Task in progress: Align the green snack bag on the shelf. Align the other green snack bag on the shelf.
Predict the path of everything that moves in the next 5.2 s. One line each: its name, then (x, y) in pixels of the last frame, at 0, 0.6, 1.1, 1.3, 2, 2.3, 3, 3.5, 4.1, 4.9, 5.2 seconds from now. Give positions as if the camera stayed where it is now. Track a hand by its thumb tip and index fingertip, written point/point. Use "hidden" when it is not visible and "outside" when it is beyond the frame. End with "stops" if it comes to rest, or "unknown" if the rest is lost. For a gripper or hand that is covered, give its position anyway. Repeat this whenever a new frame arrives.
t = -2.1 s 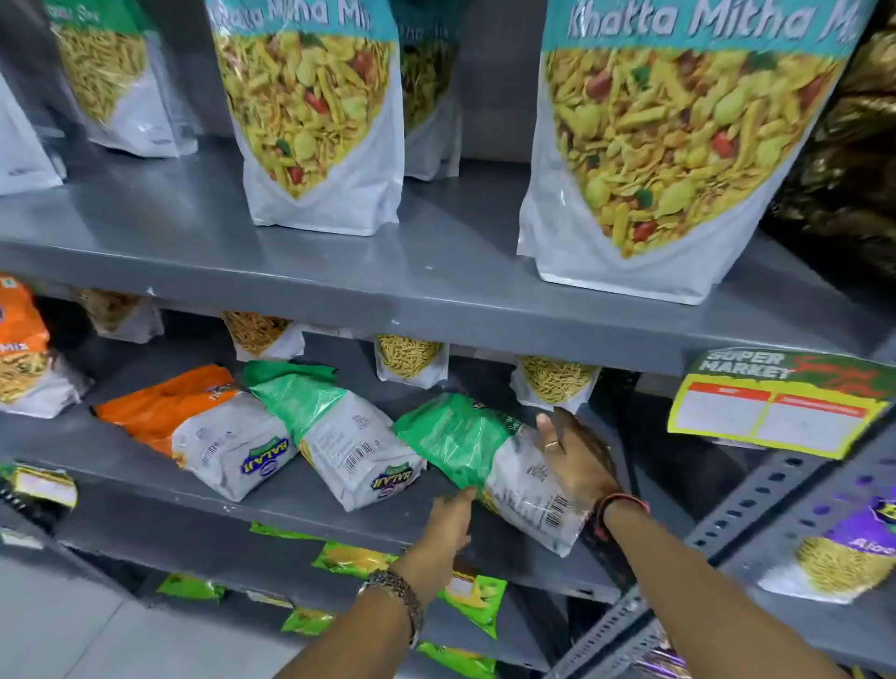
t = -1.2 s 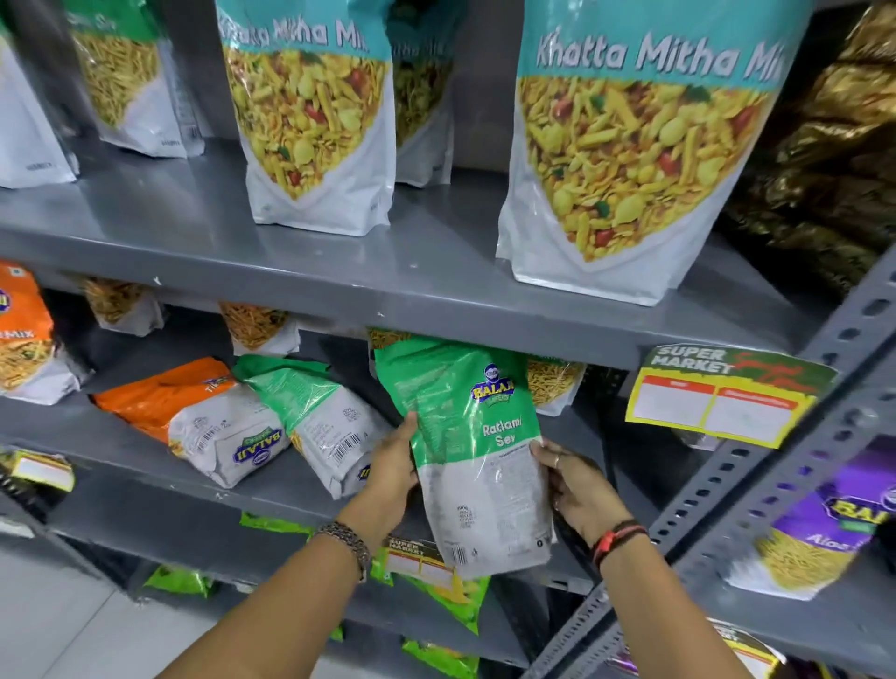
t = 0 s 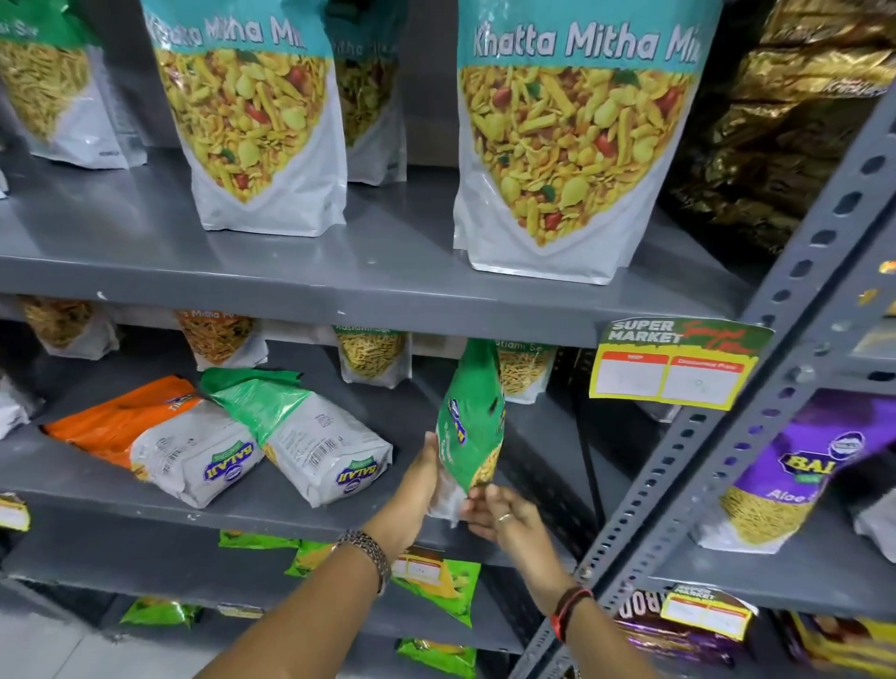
green Balaji snack bag: (470, 427) (469, 431) (473, 418) (489, 423) stops
green Balaji snack bag: (301, 434) (301, 434) (301, 434) (301, 434) (292, 431) (308, 432) (282, 407) (283, 410) (306, 416) (310, 411) (301, 403)
left hand: (435, 433)/(459, 452) (462, 502)/(455, 499) (429, 429)/(433, 439) (419, 459)/(426, 455) (274, 456)/(297, 458) (293, 425)/(313, 439) (271, 401)/(263, 412) (263, 464)/(251, 435) (276, 385)/(314, 403) (286, 450)/(282, 434) (283, 422)/(279, 403)
right hand: (487, 490)/(466, 500) (528, 390)/(507, 409) (527, 459)/(505, 439) (510, 479)/(508, 463) (367, 412)/(359, 439) (353, 409)/(363, 417) (342, 420)/(333, 417) (348, 403)/(339, 407) (333, 449)/(306, 475) (359, 377)/(338, 391) (358, 416)/(348, 418)

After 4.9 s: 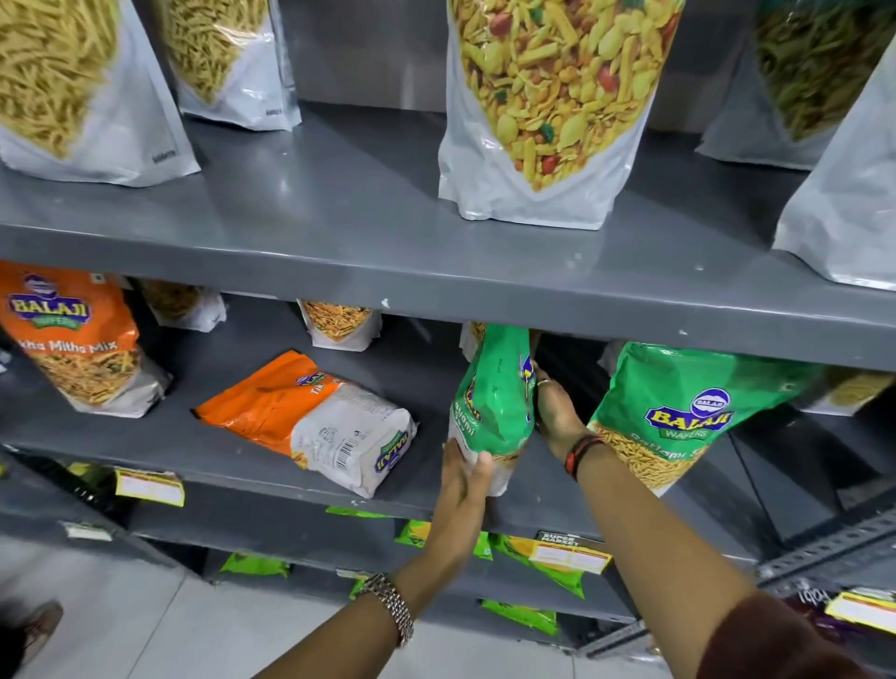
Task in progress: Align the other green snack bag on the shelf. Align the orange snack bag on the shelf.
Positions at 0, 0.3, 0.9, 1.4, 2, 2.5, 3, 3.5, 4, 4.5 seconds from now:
green Balaji snack bag: (494, 406) (486, 399) (485, 390) (511, 403) stops
orange Balaji snack bag: (312, 420) (312, 420) (312, 420) (312, 420) (299, 418) (313, 423) (237, 388) (257, 370) (259, 378) (259, 360)
left hand: (489, 451)/(458, 427) (467, 418)/(450, 394) (411, 377)/(423, 376) (308, 388)/(321, 388) (268, 427)/(273, 466) (246, 443)/(267, 450) (157, 355)/(159, 367) (147, 369)/(170, 371) (227, 366)/(263, 387) (183, 426)/(210, 424)
right hand: (525, 367)/(501, 380) (540, 412)/(528, 413) (552, 406)/(544, 406) (536, 471)/(529, 473) (344, 389)/(342, 381) (332, 371)/(352, 382) (327, 393)/(300, 386) (312, 385)/(298, 391) (277, 419)/(262, 430) (320, 369)/(312, 383)

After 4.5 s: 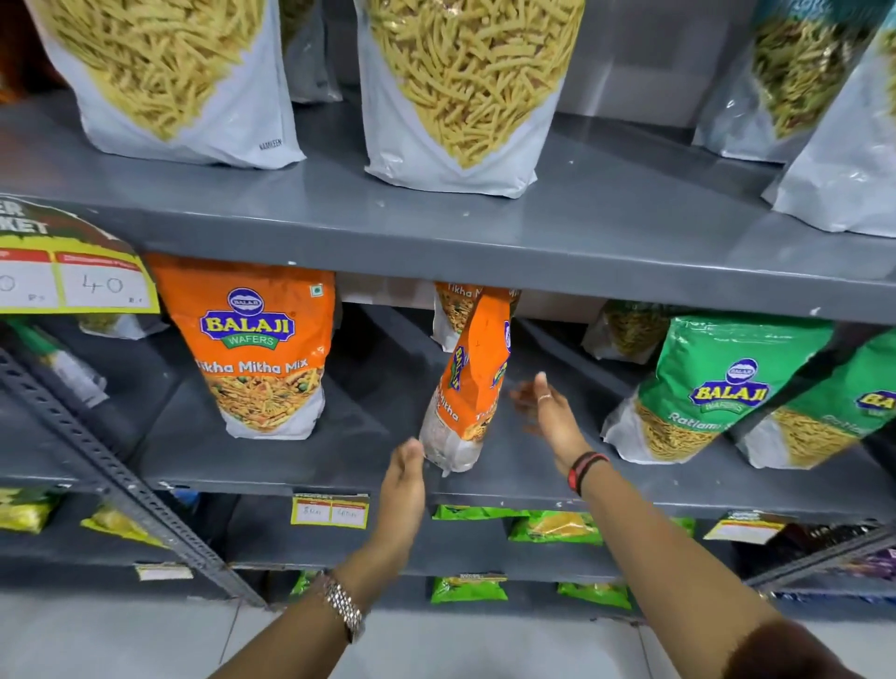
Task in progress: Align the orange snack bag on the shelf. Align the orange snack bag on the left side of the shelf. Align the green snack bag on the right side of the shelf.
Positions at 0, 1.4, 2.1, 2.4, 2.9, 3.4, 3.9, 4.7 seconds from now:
green Balaji snack bag: (711, 389) (711, 389) (711, 389) (711, 389) (711, 389) (711, 389) (711, 389) (677, 375)
orange Balaji snack bag: (470, 381) (470, 381) (470, 381) (470, 381) (454, 364) (483, 362) stops
orange Balaji snack bag: (252, 346) (265, 349) (276, 348) (277, 347) (261, 344) stops
left hand: (418, 442)/(420, 438) (253, 403)/(218, 407) (244, 399)/(236, 380) (244, 425)/(239, 409) (421, 442)/(407, 403) (455, 457)/(429, 399) (428, 455)/(425, 431) (646, 467)/(615, 412)
right hand: (538, 373)/(511, 388) (339, 431)/(354, 407) (278, 411)/(301, 382) (340, 444)/(339, 422) (470, 451)/(490, 415) (494, 440)/(506, 397) (566, 455)/(569, 430) (701, 463)/(708, 418)

